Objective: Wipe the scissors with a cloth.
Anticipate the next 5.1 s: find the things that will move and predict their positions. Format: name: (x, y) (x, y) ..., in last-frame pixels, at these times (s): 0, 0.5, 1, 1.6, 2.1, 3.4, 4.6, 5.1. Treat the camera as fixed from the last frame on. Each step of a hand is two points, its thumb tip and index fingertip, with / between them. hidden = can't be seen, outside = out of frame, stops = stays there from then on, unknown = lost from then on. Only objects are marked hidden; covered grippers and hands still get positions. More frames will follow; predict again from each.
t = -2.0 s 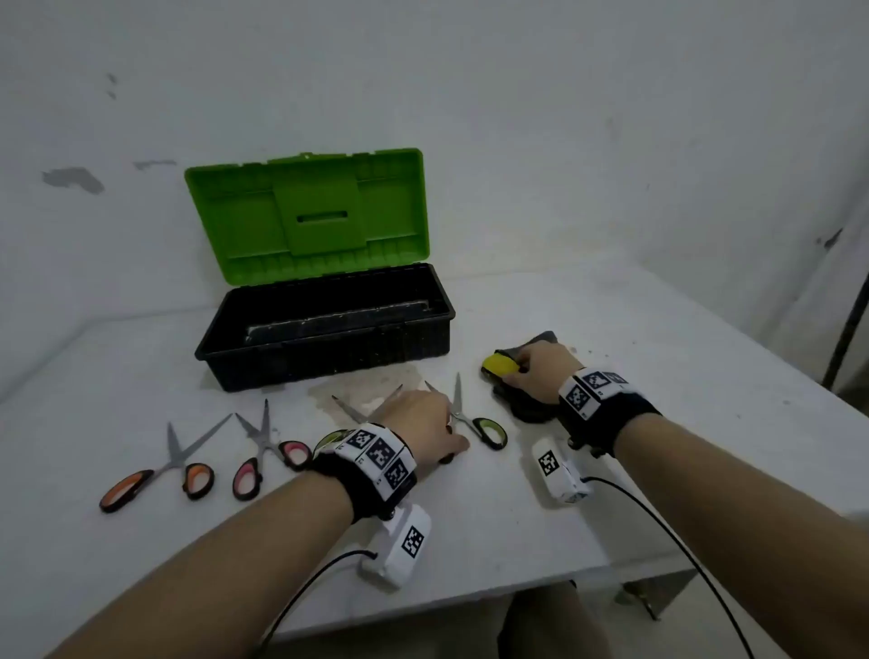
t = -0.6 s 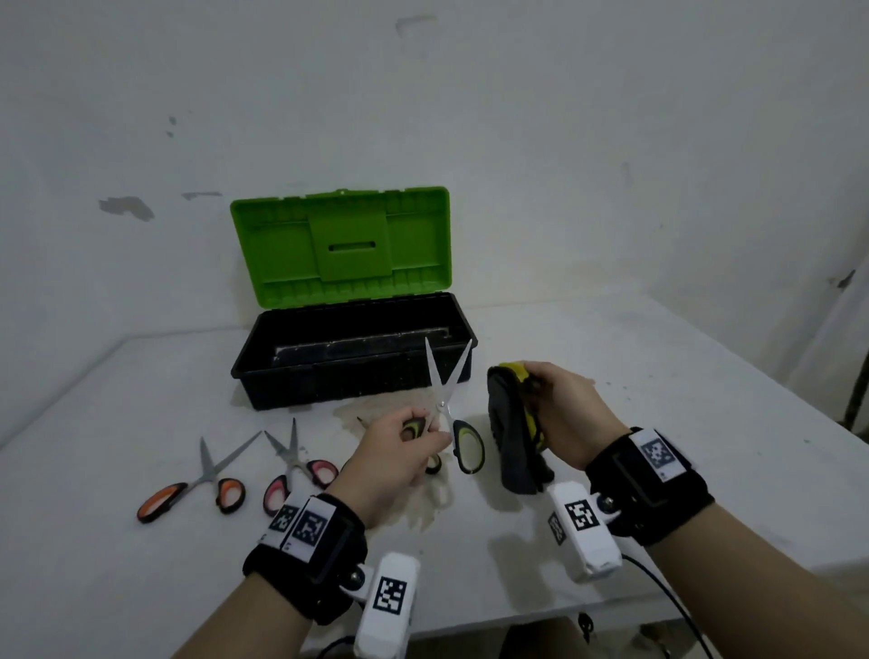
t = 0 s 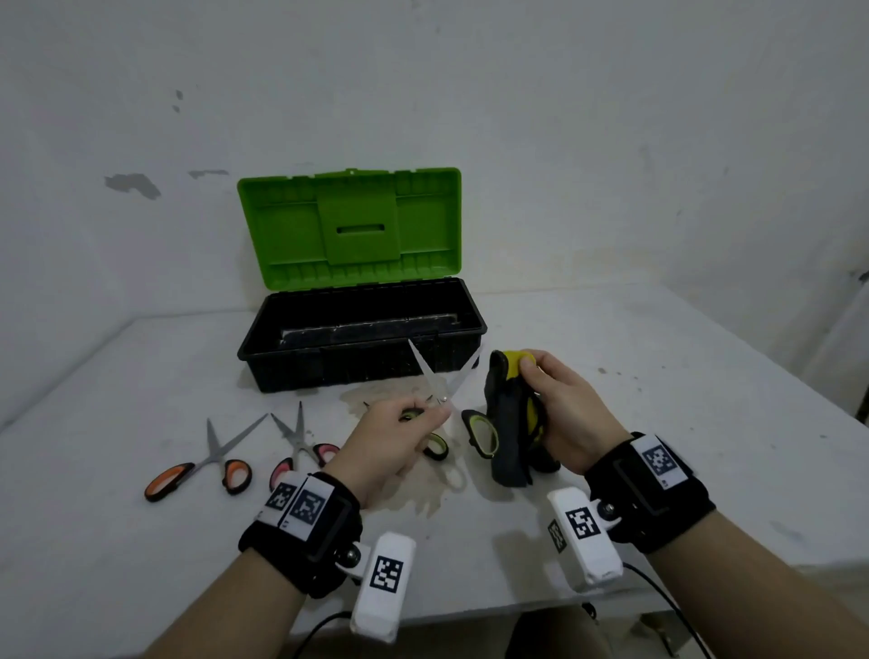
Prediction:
green and black handled scissors: (447, 401) (464, 398) (467, 385) (480, 386) (462, 385) (458, 374) (456, 368) (437, 373)
dark grey and yellow cloth: (512, 419) (501, 431) (489, 434) (486, 430) (488, 426) (478, 427) (476, 439) (456, 443)
left hand: (446, 401)/(441, 426) (452, 401)/(453, 403) (451, 381)/(442, 380) (446, 365)/(454, 381) (429, 361)/(458, 385) (416, 349)/(439, 368) (414, 345)/(438, 362) (394, 350)/(412, 366)
right hand: (521, 358)/(502, 363) (498, 387)/(497, 377) (490, 391)/(492, 372) (499, 382)/(490, 379) (476, 382)/(477, 381) (472, 380)/(467, 380) (465, 369)/(461, 380) (451, 378)/(443, 384)

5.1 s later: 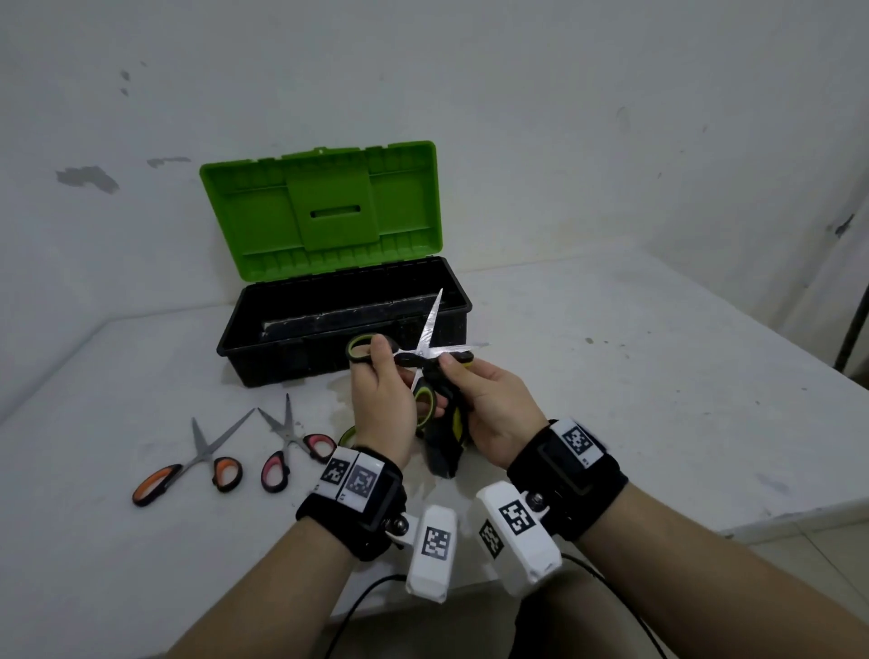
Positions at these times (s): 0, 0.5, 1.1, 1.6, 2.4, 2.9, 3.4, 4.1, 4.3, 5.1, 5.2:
green and black handled scissors: (422, 355) (425, 349) (433, 343) (440, 340) (443, 342) (416, 343) (440, 343) (444, 343) (399, 346) (400, 372) (421, 376)
dark grey and yellow cloth: (447, 424) (467, 395) (457, 410) (475, 389) (463, 405) (501, 375) (465, 407) (480, 390) (504, 387) (515, 409) (499, 418)
left hand: (376, 334)/(397, 350) (381, 328)/(402, 342) (386, 324)/(410, 343) (392, 319)/(414, 337) (393, 323)/(415, 346) (368, 324)/(395, 347) (391, 326)/(419, 348) (397, 319)/(422, 345) (359, 321)/(382, 357) (371, 336)/(384, 374) (390, 337)/(402, 377)
right hand: (437, 359)/(429, 366) (475, 334)/(466, 341) (445, 341)/(444, 351) (492, 319)/(479, 325) (457, 335)/(456, 344) (527, 308)/(514, 316) (452, 341)/(444, 350) (497, 325)/(477, 332) (542, 318)/(526, 323) (518, 338)/(522, 344) (489, 342)/(486, 320)

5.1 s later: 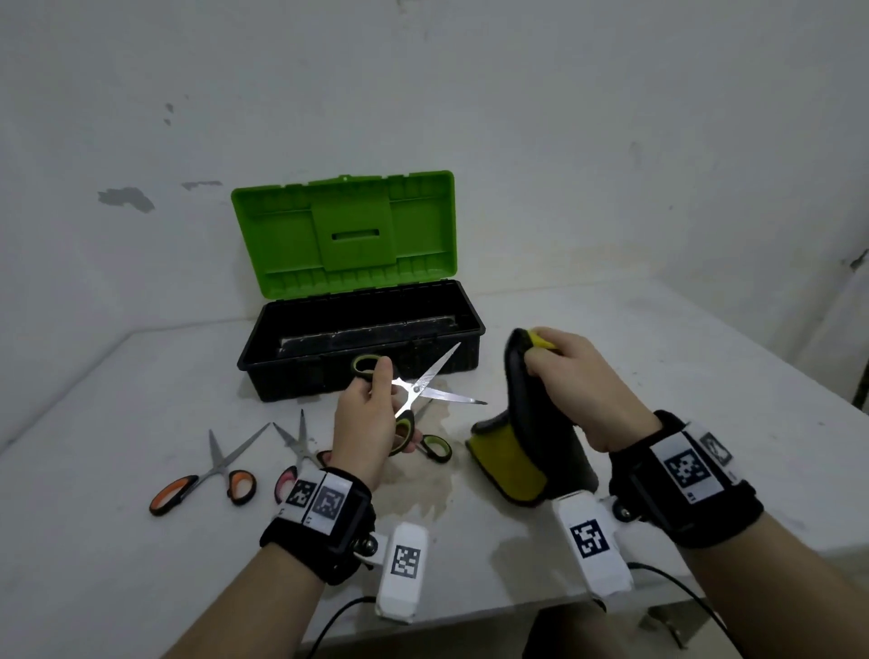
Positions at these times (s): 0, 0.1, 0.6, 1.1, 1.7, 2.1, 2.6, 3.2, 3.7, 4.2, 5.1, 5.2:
green and black handled scissors: (414, 391) (436, 396) (438, 395) (444, 400) (437, 400) (450, 393) (441, 398) (440, 401) (442, 400) (450, 403) stops
dark grey and yellow cloth: (527, 432) (512, 441) (483, 439) (491, 449) (506, 414) (502, 439) (502, 414) (480, 406) (479, 418) (492, 424) (500, 421) (508, 412)
left hand: (388, 356)/(398, 393) (407, 358)/(416, 397) (412, 360)/(427, 395) (425, 365)/(438, 407) (407, 366)/(418, 409) (418, 358)/(431, 402) (405, 363)/(418, 410) (405, 356)/(425, 394) (409, 358)/(430, 390) (423, 362)/(436, 403) stops
right hand: (531, 362)/(535, 369) (503, 365)/(500, 344) (464, 379)/(471, 397) (454, 378)/(472, 405) (527, 328)/(521, 338) (471, 378)/(465, 387) (516, 330)/(511, 338) (460, 357)/(460, 342) (480, 351)/(474, 343) (455, 371)/(477, 385) (468, 361)/(476, 379) (490, 340)/(489, 353)

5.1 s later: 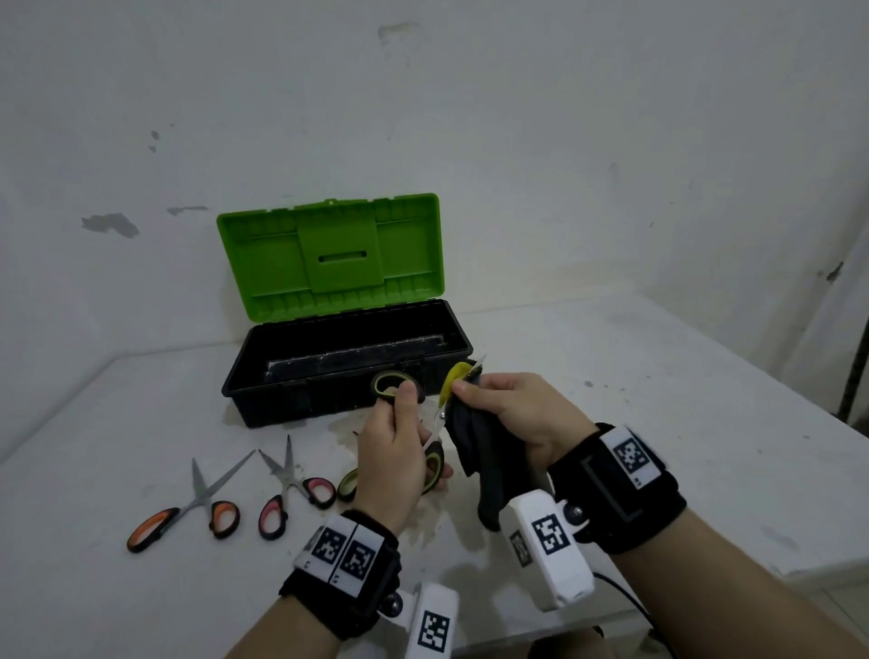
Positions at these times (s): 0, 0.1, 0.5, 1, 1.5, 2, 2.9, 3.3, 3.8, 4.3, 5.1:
green and black handled scissors: (439, 421) (439, 425) (418, 424) (416, 441) (421, 422) (419, 446) (419, 440) (418, 425) (398, 418) (387, 424) (426, 417)
dark grey and yellow cloth: (486, 446) (495, 436) (523, 417) (449, 466) (458, 456) (457, 477) (463, 472) (473, 484) (481, 483) (495, 467) (475, 466)
left hand: (407, 384)/(423, 422) (409, 387)/(423, 425) (379, 388)/(402, 429) (382, 383)/(416, 414) (384, 384)/(412, 428) (394, 386)/(421, 418) (390, 382)/(420, 418) (386, 391)/(409, 436) (364, 405)/(370, 424) (386, 429)/(387, 434) (407, 419)/(412, 425)
right hand: (453, 385)/(461, 403) (475, 363)/(474, 376) (530, 349)/(529, 370) (429, 428)/(418, 418) (446, 405)/(441, 403) (426, 426)/(421, 426) (438, 416)/(430, 407) (448, 427)/(443, 428) (462, 416)/(457, 410) (481, 391)/(476, 385) (481, 390)/(478, 397)

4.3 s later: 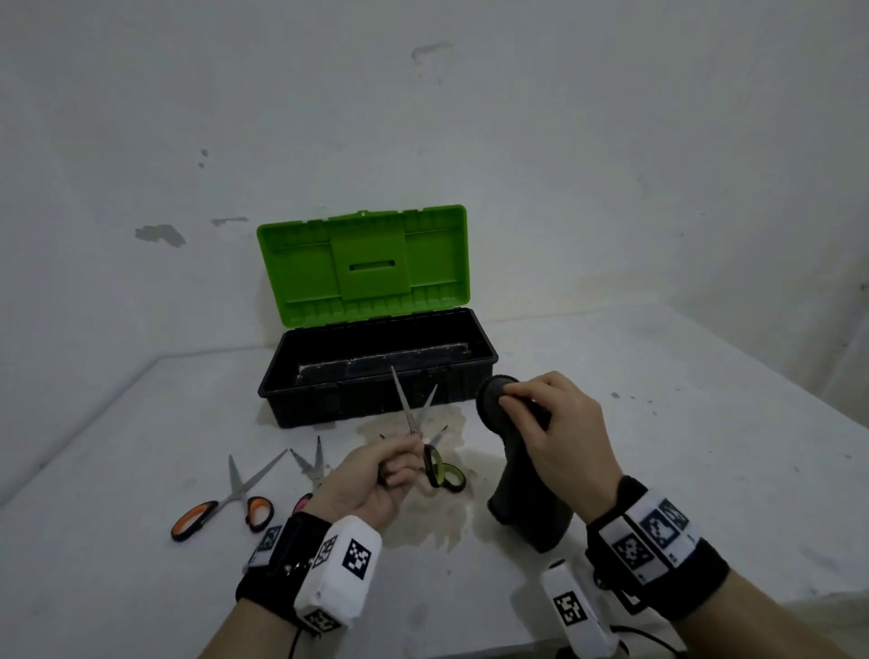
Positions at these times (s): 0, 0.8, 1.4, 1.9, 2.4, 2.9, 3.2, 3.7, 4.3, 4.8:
green and black handled scissors: (415, 428) (453, 422) (458, 430) (463, 416) (465, 423) (446, 415) (450, 417) (462, 428) stops
dark grey and yellow cloth: (521, 473) (501, 471) (495, 483) (494, 482) (509, 462) (507, 458) (494, 455) (501, 477) (509, 493) (530, 458)
left hand: (415, 432)/(416, 437) (434, 423)/(440, 429) (444, 421)/(445, 426) (448, 416)/(453, 418) (448, 423)/(456, 426) (431, 412)/(441, 415) (436, 417)/(441, 413) (446, 421)/(454, 415) (444, 423)/(453, 418) (442, 427)/(451, 427)
right hand: (509, 398)/(503, 392) (508, 397)/(504, 404) (482, 423)/(481, 421) (479, 411)/(466, 415) (512, 379)/(507, 388) (519, 392)/(534, 381) (485, 414)/(488, 377) (474, 418)/(470, 408) (486, 422)/(481, 411) (514, 392)/(510, 384)

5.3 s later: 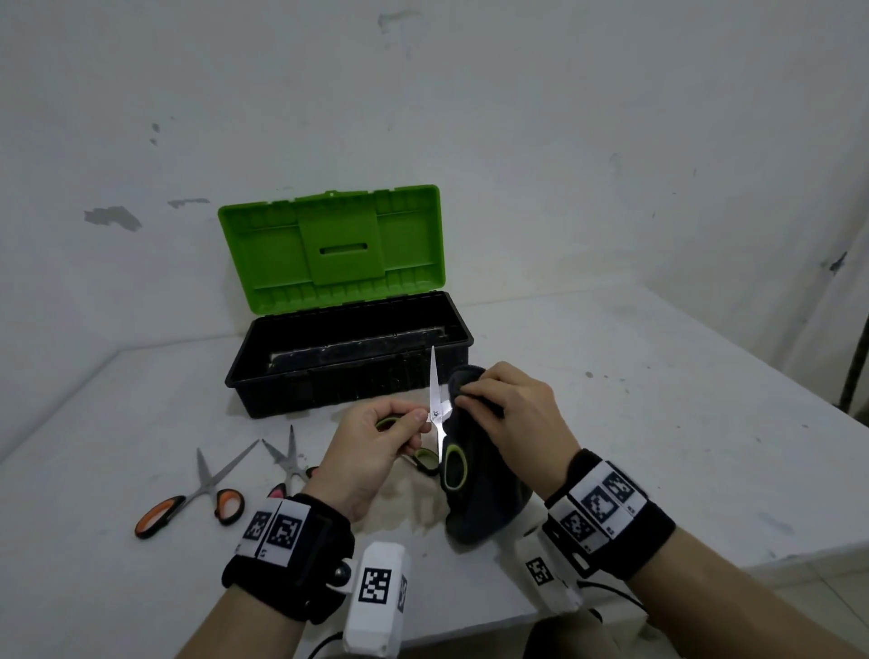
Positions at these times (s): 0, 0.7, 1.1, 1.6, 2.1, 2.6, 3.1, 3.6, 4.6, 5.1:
green and black handled scissors: (437, 414) (436, 416) (446, 419) (416, 421) (408, 417) (407, 427) (407, 426) (418, 422) (424, 421) (427, 419)
dark grey and yellow cloth: (479, 462) (484, 458) (503, 477) (485, 504) (465, 483) (456, 494) (454, 496) (457, 482) (469, 462) (477, 472)
left hand: (418, 415)/(428, 413) (418, 413)/(428, 411) (421, 424)/(419, 411) (394, 389)/(391, 377) (385, 379)/(398, 383) (372, 379)/(390, 392) (384, 381)/(396, 401) (391, 376)/(396, 391) (384, 387)/(391, 402) (382, 385)/(391, 398)
right hand: (464, 400)/(464, 395) (472, 399)/(471, 394) (476, 407)/(474, 410) (450, 428)/(448, 432) (432, 429)/(422, 405) (425, 436)/(424, 431) (434, 435)/(438, 435) (451, 407)/(447, 402) (470, 388)/(470, 391) (443, 393)/(453, 407)

